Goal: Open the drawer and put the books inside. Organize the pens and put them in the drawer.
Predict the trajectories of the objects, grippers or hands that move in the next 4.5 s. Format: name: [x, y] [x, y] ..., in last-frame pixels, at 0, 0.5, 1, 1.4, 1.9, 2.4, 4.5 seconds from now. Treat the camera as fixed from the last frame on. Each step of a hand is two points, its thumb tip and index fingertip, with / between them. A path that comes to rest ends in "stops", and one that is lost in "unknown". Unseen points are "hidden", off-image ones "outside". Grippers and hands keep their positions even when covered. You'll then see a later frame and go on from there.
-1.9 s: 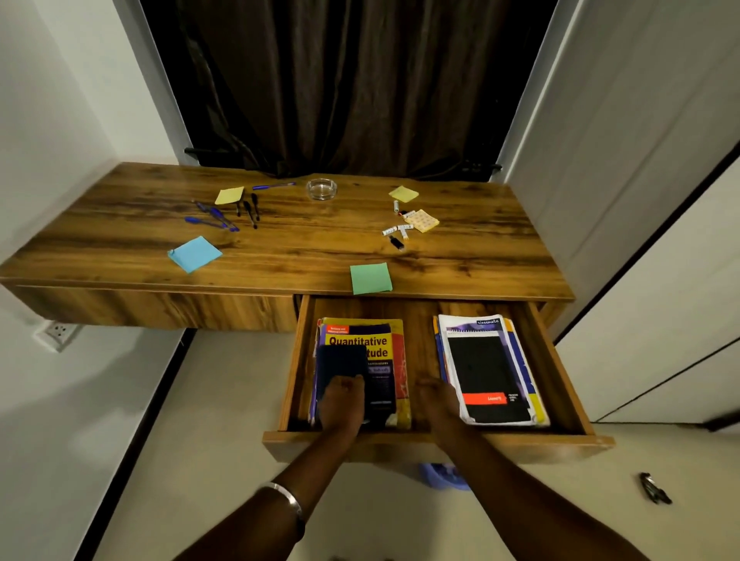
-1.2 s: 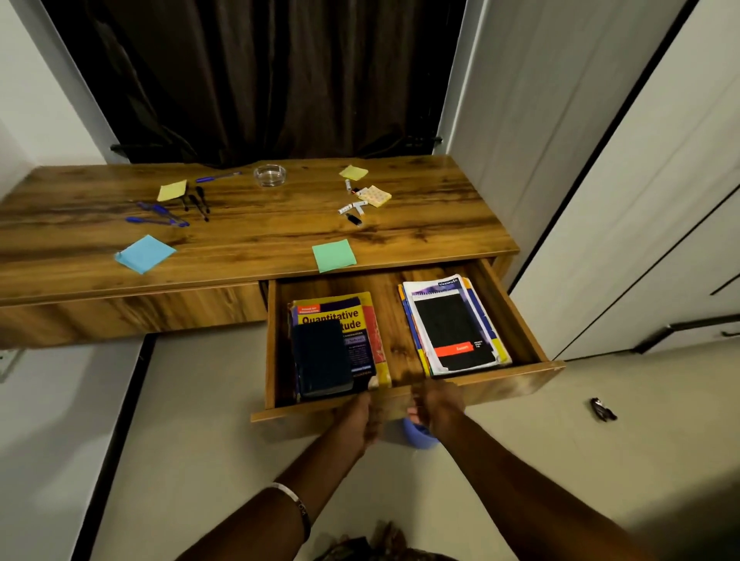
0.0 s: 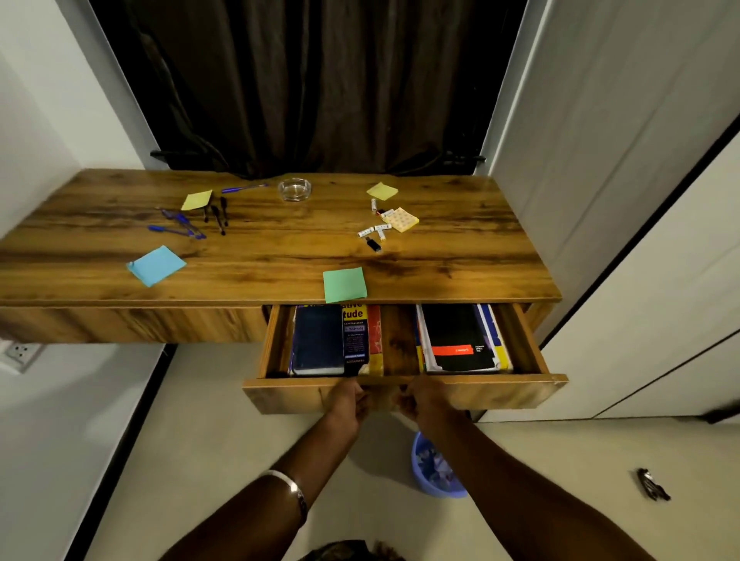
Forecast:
wooden drawer: [401, 361] [405, 318] [398, 279] [392, 267] [401, 267] [401, 267] hidden
bunch of blue and black pens: [190, 222] [190, 222] [190, 222] [190, 222] [190, 222] [190, 222] [141, 232]
left hand: [362, 392]/[370, 386] [365, 349]/[371, 341] [363, 315]/[367, 311] [362, 307]/[363, 302] [353, 298]/[357, 301] [287, 272]/[289, 277] [131, 213]/[138, 215]
right hand: [409, 395]/[402, 392] [400, 349]/[397, 348] [399, 306]/[399, 312] [395, 307]/[395, 309] [381, 299]/[382, 297] [329, 269]/[329, 271] [157, 208]/[163, 214]

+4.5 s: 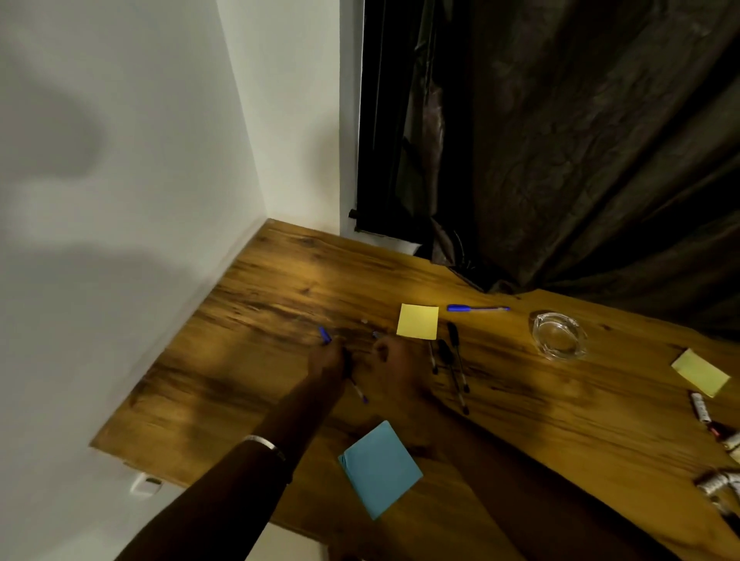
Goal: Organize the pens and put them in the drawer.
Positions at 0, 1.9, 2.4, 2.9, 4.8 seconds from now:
bunch of blue and black pens: [345, 363] [396, 367] [397, 367] [400, 360] [399, 358]
left hand: [343, 341]/[352, 348] [411, 346]/[415, 357] [409, 343]/[410, 357] [418, 323]/[421, 344] [415, 333]/[415, 338]
right hand: [380, 345]/[382, 348] [453, 358]/[460, 356] [437, 351]/[438, 352] [423, 353]/[422, 356] [461, 306]/[472, 301]

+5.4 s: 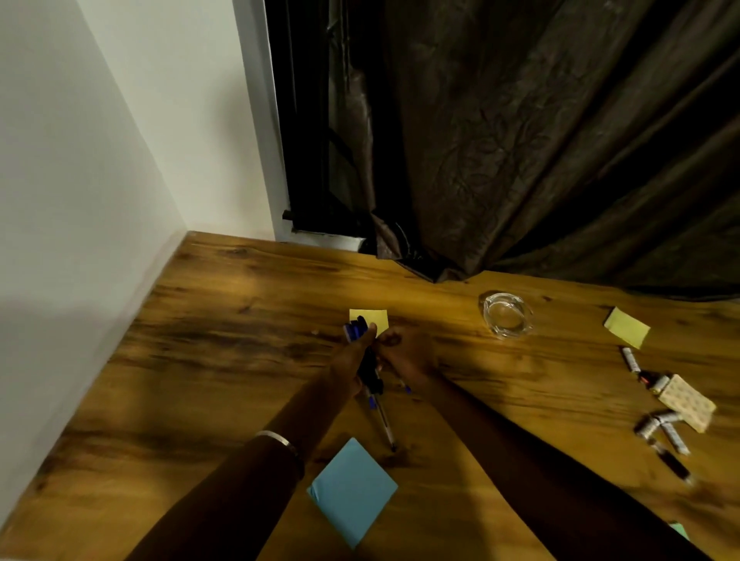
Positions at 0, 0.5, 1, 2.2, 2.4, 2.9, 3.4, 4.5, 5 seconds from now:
bunch of blue and black pens: [368, 364] [368, 368] [367, 373] outside outside outside outside outside outside
left hand: [378, 329]/[378, 346] [377, 337]/[377, 347] [364, 335]/[365, 341] [398, 545]/outside outside outside outside outside outside
right hand: [372, 338]/[377, 346] [373, 411]/[381, 384] [403, 439]/[404, 434] outside outside outside outside outside outside

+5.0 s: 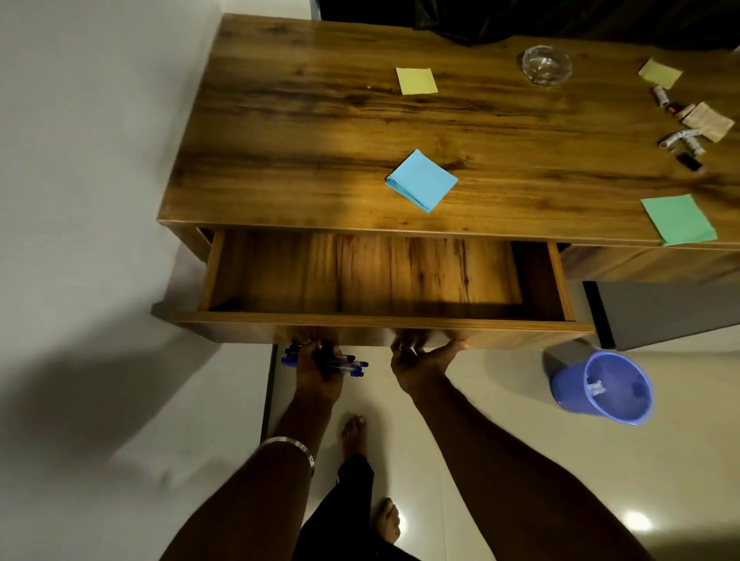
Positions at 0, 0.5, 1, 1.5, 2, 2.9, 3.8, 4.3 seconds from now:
wooden drawer: [382, 289] [381, 322] [383, 336] [400, 330] stops
bunch of blue and black pens: [325, 361] [321, 416] [318, 446] [331, 485] [321, 477] [269, 323] [235, 322] [243, 319]
left hand: [319, 340]/[321, 338] [315, 393]/[321, 394] [312, 421]/[318, 423] [339, 450]/[345, 464] [345, 432]/[349, 442] [280, 303]/[287, 305] [249, 307]/[252, 301] [261, 306]/[262, 299]
right hand: [469, 342]/[421, 328] [474, 394]/[421, 378] [474, 418]/[418, 399] [433, 426]/[394, 427] [349, 444]/[332, 467] [288, 307]/[288, 309] [291, 335]/[297, 340] [277, 294]/[273, 315]

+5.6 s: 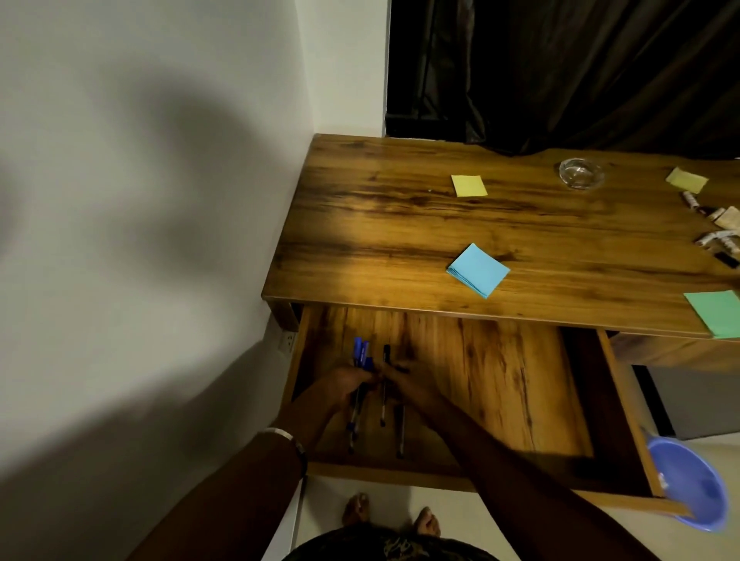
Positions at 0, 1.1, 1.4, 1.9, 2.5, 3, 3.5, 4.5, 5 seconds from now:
bunch of blue and black pens: [358, 382] [381, 387] [378, 386] [366, 393] [363, 388] [349, 389] [336, 387] [325, 401] [324, 396]
left hand: [381, 378]/[381, 372] [397, 382]/[400, 376] [396, 374]/[395, 373] [384, 380]/[382, 378] [372, 375]/[378, 378] [357, 379]/[358, 374] [345, 382]/[346, 386] [343, 384]/[336, 397] [329, 381]/[328, 387]
right hand: [379, 365]/[377, 374] [401, 390]/[399, 386] [423, 392]/[427, 392] [423, 385]/[439, 373] [407, 363]/[412, 369] [373, 369]/[374, 376] [373, 375]/[383, 381] [374, 364]/[380, 371] [373, 364]/[378, 363]

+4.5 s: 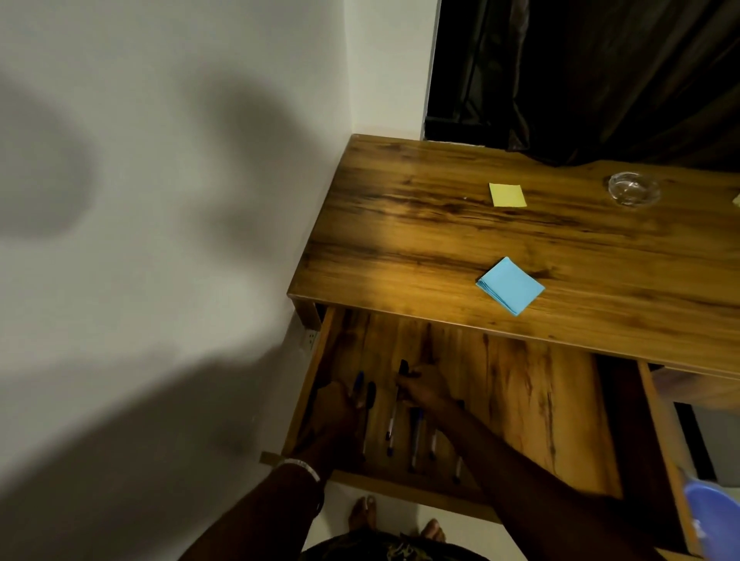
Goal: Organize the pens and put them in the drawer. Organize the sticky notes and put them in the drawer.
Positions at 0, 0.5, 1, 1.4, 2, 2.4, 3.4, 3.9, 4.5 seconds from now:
bunch of blue and black pens: [341, 405] [342, 402] [338, 402] [335, 403] [333, 406] [389, 396] stops
green sticky note pad: outside outside outside outside outside outside outside outside [729, 351]
left hand: [361, 390]/[353, 402] [347, 385]/[345, 391] [353, 393]/[350, 383] [344, 397]/[350, 405] [352, 386]/[353, 399] [401, 379]/[399, 377] [635, 370]/[628, 367] [739, 362]/[729, 360] outside
right hand: [394, 373]/[399, 381] [392, 373]/[398, 372] [376, 363]/[385, 362] [354, 368]/[364, 371] [363, 359]/[374, 357] [418, 350]/[427, 354] [687, 373]/[686, 380] outside outside

